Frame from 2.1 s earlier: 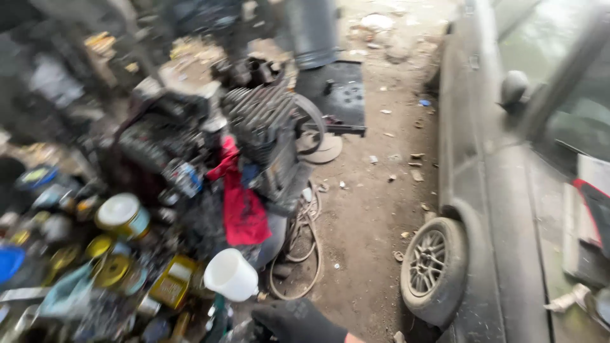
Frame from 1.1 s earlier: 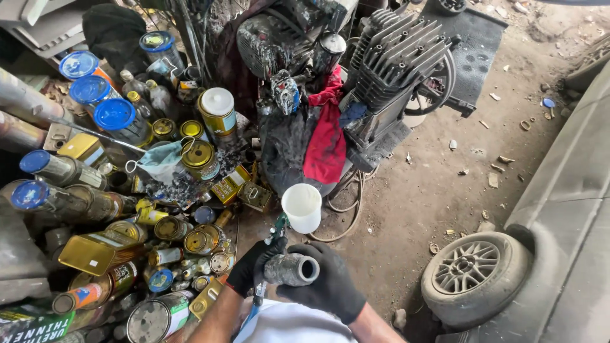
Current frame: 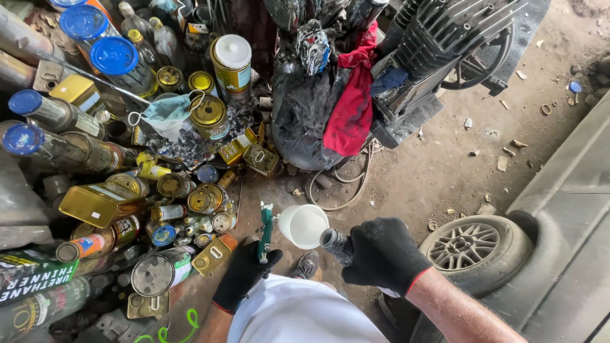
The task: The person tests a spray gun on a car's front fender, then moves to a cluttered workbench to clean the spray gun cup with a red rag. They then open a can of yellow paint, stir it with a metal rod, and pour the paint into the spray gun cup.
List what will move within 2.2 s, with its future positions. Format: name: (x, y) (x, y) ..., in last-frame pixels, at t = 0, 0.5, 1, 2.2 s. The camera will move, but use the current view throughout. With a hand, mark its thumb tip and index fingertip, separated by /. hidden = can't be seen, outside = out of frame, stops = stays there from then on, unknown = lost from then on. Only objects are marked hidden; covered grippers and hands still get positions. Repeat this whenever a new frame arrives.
green spray gun with white cup: (284, 230) (290, 237) (293, 236) (239, 226)
paint-stained bottle: (355, 257) (360, 261) (362, 263) (292, 240)
green coiled air hose: (172, 330) (167, 332) (156, 332) outside
left hand: (280, 254)/(265, 262) (284, 261)/(273, 265) (285, 259)/(277, 263) (230, 250)/(227, 249)
right hand: (352, 270)/(362, 255) (359, 275)/(369, 261) (361, 278)/(367, 263) (285, 253)/(297, 234)

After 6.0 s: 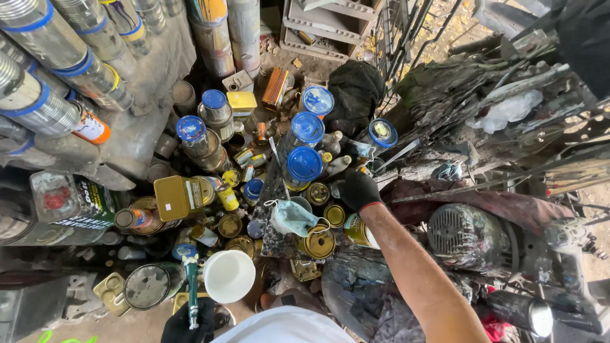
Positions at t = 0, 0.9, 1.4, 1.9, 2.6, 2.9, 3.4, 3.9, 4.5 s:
green spray gun with white cup: (210, 281) (220, 270) (230, 266) (239, 259) (257, 266) (252, 296) outside outside outside
white plastic cup lid: (373, 237) (373, 237) (373, 237) (373, 237) (332, 254) (288, 317) outside outside outside
green coiled air hose: (55, 338) (71, 336) (87, 337) (96, 321) outside outside outside outside outside
left hand: (211, 309)/(211, 305) (219, 297)/(219, 292) (230, 298)/(228, 290) (233, 288)/(233, 284) (245, 293)/(239, 296) (242, 323)/(236, 315) outside outside outside
right hand: (338, 183)/(347, 178) (337, 185)/(336, 183) (336, 179)/(347, 175) (363, 187)/(366, 180) (325, 275)/(334, 225) outside/(278, 290) outside outside outside

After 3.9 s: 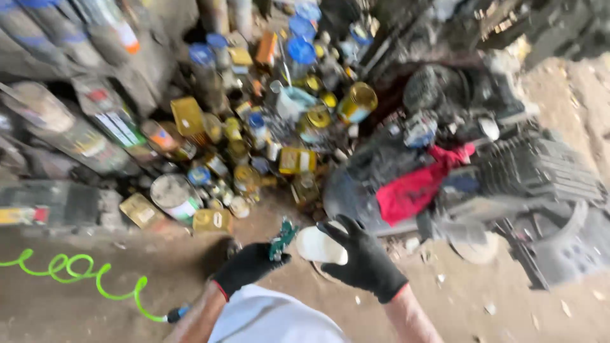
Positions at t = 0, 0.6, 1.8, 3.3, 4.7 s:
green spray gun with white cup: (296, 241) (311, 260) (308, 213) (387, 308) outside
white plastic cup lid: (333, 243) (348, 269) (334, 206) (420, 328) outside
green coiled air hose: (81, 268) (92, 299) hidden hidden hidden
left hand: (286, 262)/(279, 261) (299, 280)/(290, 275) (287, 235)/(280, 236) (322, 307)/(322, 300) outside
right hand: (324, 268)/(324, 223) (326, 281)/(343, 242) (333, 310)/(348, 298) (356, 289)/(355, 289) (369, 332)/(369, 332)

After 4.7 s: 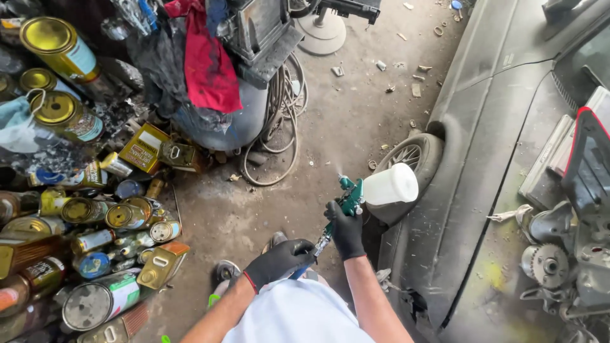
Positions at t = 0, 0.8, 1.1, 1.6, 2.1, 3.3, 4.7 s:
green spray gun with white cup: (367, 195) (376, 215) (379, 223) (381, 224) (379, 230) (371, 261) (373, 233)
white plastic cup lid: (404, 183) (419, 211) (420, 220) (420, 221) (422, 226) (410, 263) (413, 227)
left hand: (315, 256)/(318, 254) (321, 259)/(328, 265) (324, 255)/(329, 269) (327, 265)/(337, 271) (325, 266)/(332, 272) (358, 284)/(369, 290) (313, 314)/(308, 304)
right hand: (330, 203)/(332, 203) (336, 225)/(334, 227) (339, 232)/(338, 236) (339, 242)/(339, 235) (335, 245)/(335, 238) (327, 278)/(336, 267) (337, 242)/(336, 247)

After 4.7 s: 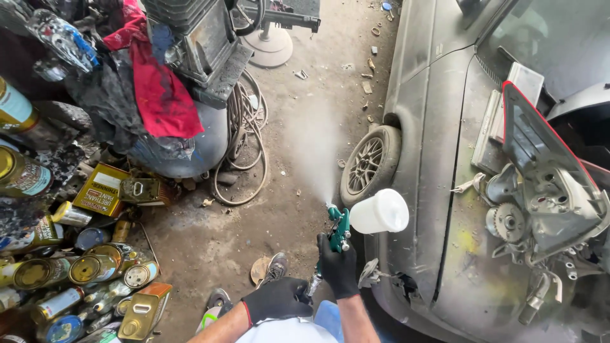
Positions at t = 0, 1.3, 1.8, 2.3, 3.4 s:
green spray gun with white cup: (356, 223) (351, 216) (350, 215) stops
white plastic cup lid: (391, 211) (385, 203) (384, 201) (383, 199) (379, 195)
right hand: (323, 238)/(323, 243) (316, 233)/(320, 242) (317, 233)/(322, 237) (316, 231)/(321, 236) (314, 229)/(320, 235)

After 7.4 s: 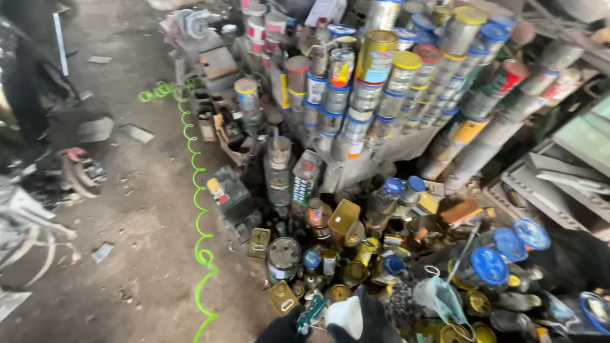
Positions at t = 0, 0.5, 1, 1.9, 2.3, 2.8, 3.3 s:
green spray gun with white cup: hidden hidden (321, 332) (333, 307) (323, 315) (312, 324) (302, 332)
white plastic cup lid: hidden hidden (347, 331) (364, 311) (266, 251) (333, 315) hidden
green coiled air hose: hidden hidden (189, 259) (214, 238) (196, 250) (228, 226) (176, 244)

